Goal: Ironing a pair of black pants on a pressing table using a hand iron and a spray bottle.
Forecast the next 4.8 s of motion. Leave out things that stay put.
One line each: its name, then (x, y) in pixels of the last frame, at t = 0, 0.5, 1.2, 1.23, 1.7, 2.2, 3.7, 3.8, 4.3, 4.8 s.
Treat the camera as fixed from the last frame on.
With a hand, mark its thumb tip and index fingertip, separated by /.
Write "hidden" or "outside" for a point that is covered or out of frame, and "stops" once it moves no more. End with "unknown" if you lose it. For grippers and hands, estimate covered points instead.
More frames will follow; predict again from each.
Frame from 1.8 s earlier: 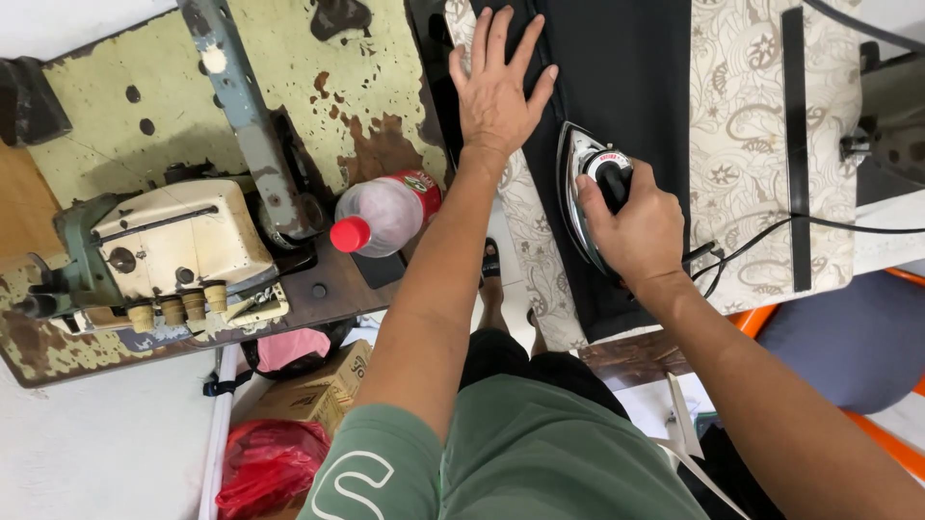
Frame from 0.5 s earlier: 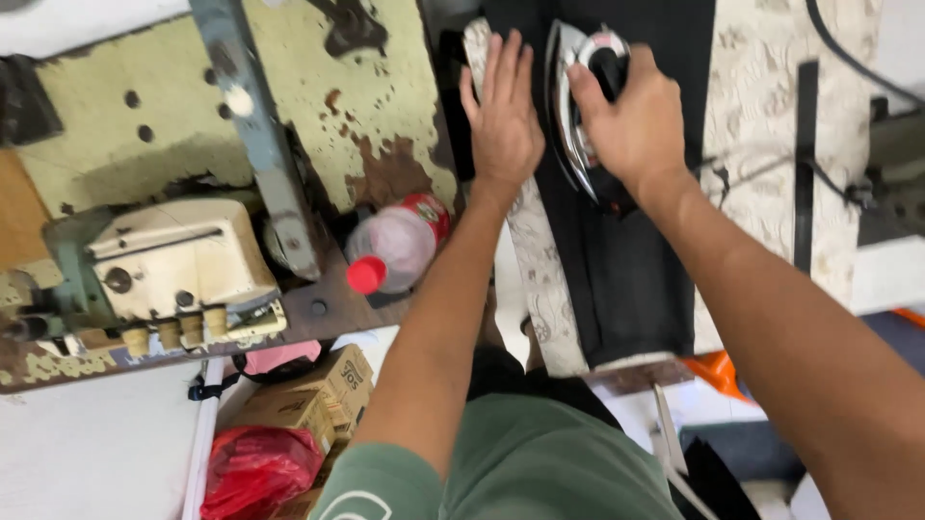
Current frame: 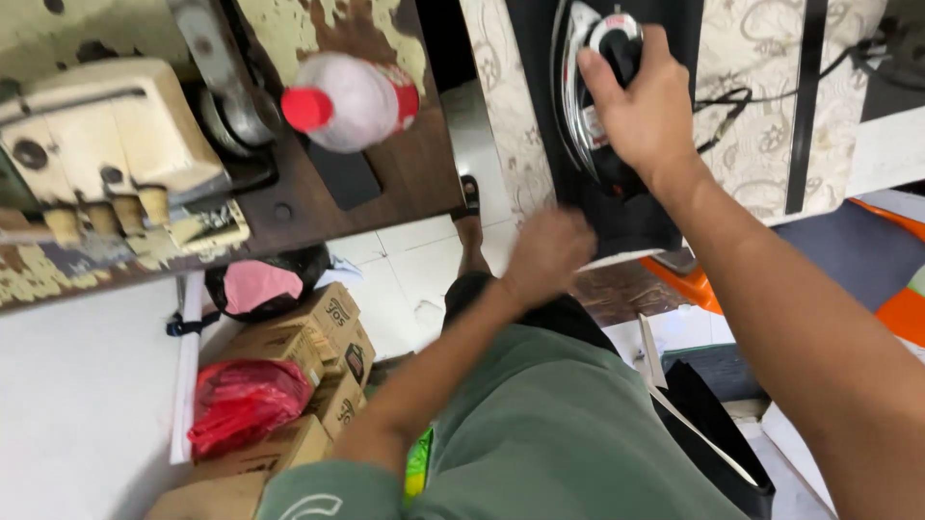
chrome and black hand iron: (603, 90) (604, 140) (626, 206) (625, 204) (603, 78) outside (630, 234) (628, 224) (605, 89) outside
black pants: (614, 195) (616, 189) outside stops
left hand: (586, 233)/(584, 230) (608, 260)/(601, 258) (697, 267)/(696, 222) (718, 252)/(718, 200) (680, 122)/(706, 71) outside (687, 312)/(711, 266) (683, 297)/(707, 250) (659, 144)/(695, 83) (639, 0)/outside
right hand: (587, 57)/(621, 52) (593, 98)/(613, 90) (588, 181)/(627, 159) (588, 177)/(627, 153) (588, 95)/(612, 66) outside (613, 236)/(620, 223) (610, 221)/(616, 208) (593, 93)/(599, 89) outside

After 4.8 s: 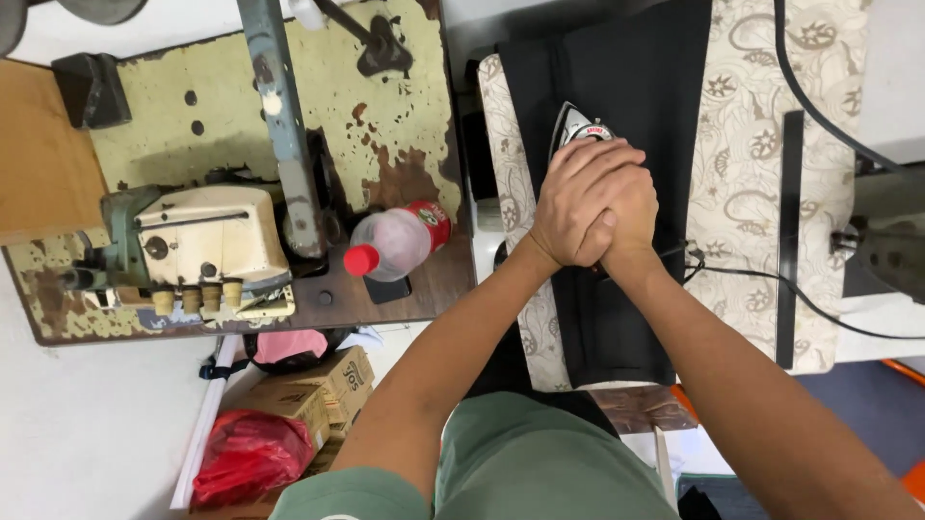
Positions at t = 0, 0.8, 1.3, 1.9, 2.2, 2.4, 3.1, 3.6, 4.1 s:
chrome and black hand iron: (588, 168) (597, 179) (620, 363) (604, 344) (601, 338) (616, 377) (600, 201) (605, 319) (745, 472)
long metal ruler: (789, 238) (789, 238) (789, 238) (781, 235) (763, 251) (708, 258) (535, 280) (529, 239) (578, 238)
left hand: (615, 216)/(647, 169) (616, 183)/(621, 170) (651, 426)/(669, 391) (799, 258)/(777, 258) (818, 266)/(795, 258) (775, 218)/(756, 203) (534, 304)/(525, 308) (532, 275)/(524, 274) (588, 261)/(563, 257)
right hand: (591, 162)/(595, 167) (598, 152)/(599, 136) (616, 363)/(611, 351) (613, 377)/(618, 379) (606, 378)/(617, 388) (594, 361)/(637, 342) (581, 172)/(626, 179) (584, 308)/(631, 294) (761, 485)/(773, 472)

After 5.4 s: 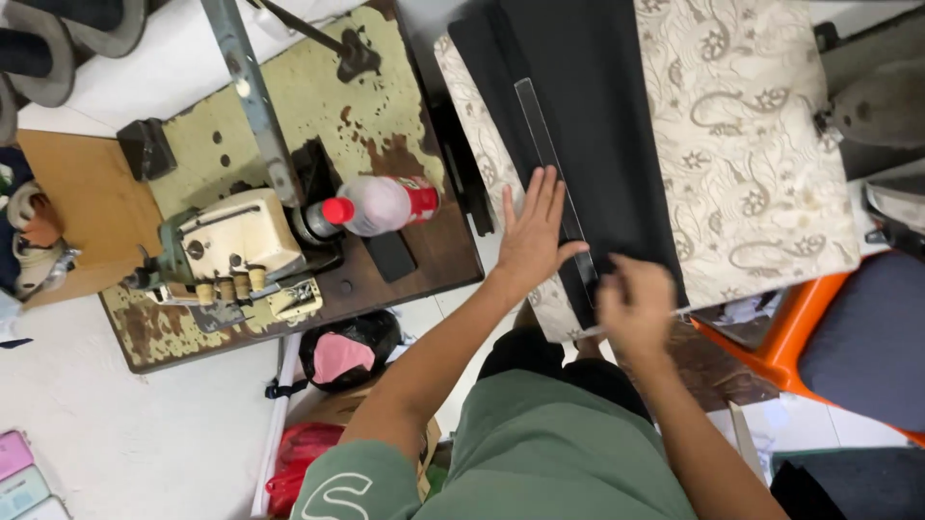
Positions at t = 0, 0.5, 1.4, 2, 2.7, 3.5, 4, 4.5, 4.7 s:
black pants: (585, 137) (585, 137) (585, 137) (585, 137) (592, 181) (597, 137) stops
long metal ruler: (555, 181) (562, 183) (561, 173) (575, 225) (771, 110) stops
left hand: (591, 248)/(564, 185) (606, 83)/(586, 34) (623, 127)/(617, 82) (616, 222)/(613, 186) (586, 311)/(576, 328) (535, 256)/(533, 244) (510, 120)/(486, 86) (525, 121)/(500, 87) (518, 128)/(493, 93)
right hand: (625, 282)/(628, 257) (582, 250)/(577, 223) (591, 248)/(583, 226) (608, 314)/(621, 304) (676, 285)/(688, 288) (664, 246)/(668, 235) (580, 52)/outside (911, 325)/outside outside

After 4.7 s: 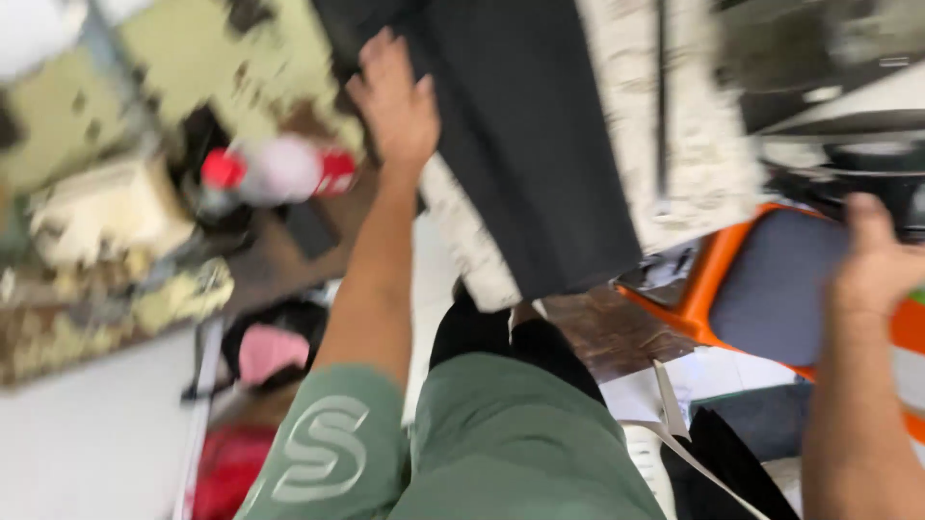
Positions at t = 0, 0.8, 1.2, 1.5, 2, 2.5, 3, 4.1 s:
chrome and black hand iron: (850, 162) (543, 208) (524, 163) (511, 133) (500, 112) (495, 88) (487, 64) (481, 67)
black pants: (513, 130) (513, 130) (513, 130) (495, 31) (491, 7) (530, 148) stops
left hand: (426, 84)/(396, 45) (423, 76)/(398, 35) (420, 72)/(393, 24) (402, 54)/(389, 14) outside outside (469, 193)/(414, 175) (461, 195)/(416, 176)
right hand: (847, 201)/(899, 200) (508, 202)/(539, 172) (479, 143)/(514, 114) (460, 111)/(495, 84) (443, 77)/(478, 50) (437, 60)/(478, 33) (426, 44)/(466, 7) (428, 40)/(459, 25)

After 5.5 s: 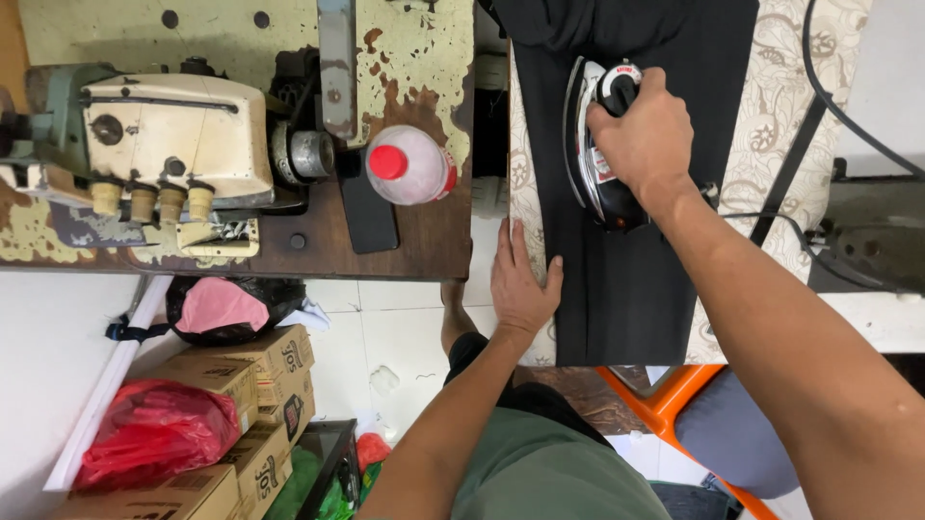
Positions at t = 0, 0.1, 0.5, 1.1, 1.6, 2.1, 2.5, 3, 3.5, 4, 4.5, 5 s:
chrome and black hand iron: (607, 137) (610, 141) (619, 263) (615, 115) (616, 312) (614, 213) (608, 132) (620, 247) (618, 203) (619, 160) (649, 402) (865, 361)
long metal ruler: (769, 209) (769, 209) (769, 209) (769, 209) (769, 209) (769, 209) (769, 209) (769, 209) (769, 209) (769, 209) (766, 224) (630, 226)
left hand: (557, 257)/(518, 220) (559, 259)/(519, 223) (697, 315)/(705, 281) (671, 136)/(690, 87) (675, 383)/(689, 345) (673, 263)/(697, 222) (662, 142)/(690, 103) (669, 292)/(691, 253) (663, 247)/(687, 208) (669, 170)/(696, 142) (780, 260)/(746, 257) (647, 256)/(632, 278)
right hand: (599, 106)/(635, 102) (600, 122)/(638, 113) (611, 196)/(643, 184) (629, 91)/(632, 91) (619, 303)/(633, 276) (615, 204)/(627, 182) (609, 110)/(620, 93) (625, 210)/(633, 200) (628, 171)/(633, 170) (620, 142)/(628, 130) (635, 410)/(665, 389) (876, 389)/(885, 393)

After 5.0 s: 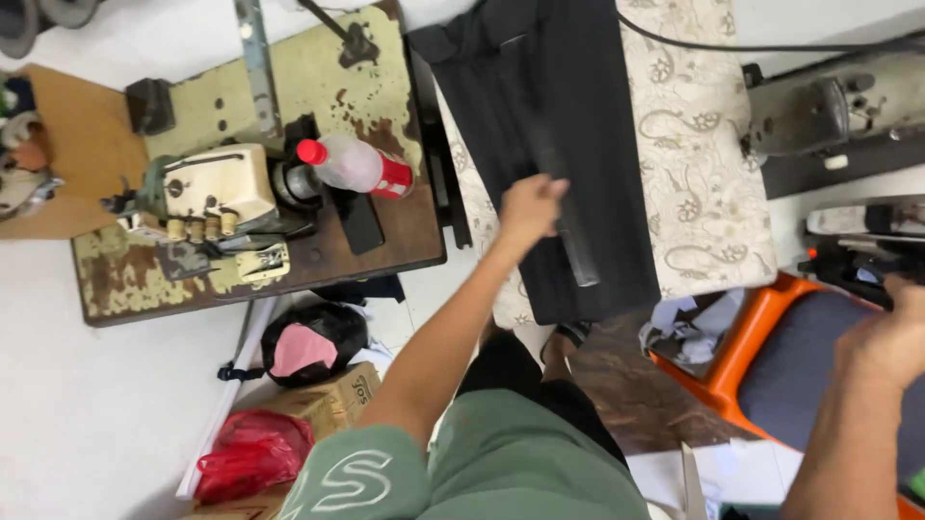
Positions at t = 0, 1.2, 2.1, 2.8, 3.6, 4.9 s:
black pants: (564, 144) (564, 144) (564, 144) (564, 144) (549, 170) (491, 205)
long metal ruler: (549, 166) (525, 147) (542, 113) (582, 295) (703, 155) (703, 155)
left hand: (567, 186)/(557, 207) (542, 58)/(518, 31) (574, 55)/(537, 23) (608, 207)/(578, 169) (579, 80)/(574, 81) (525, 341)/(531, 346)
right hand: (893, 274)/(904, 275) (558, 220)/(565, 189) (538, 169)/(541, 143) (583, 350)/(587, 323) (604, 274)/(626, 250) (447, 137)/(455, 56)

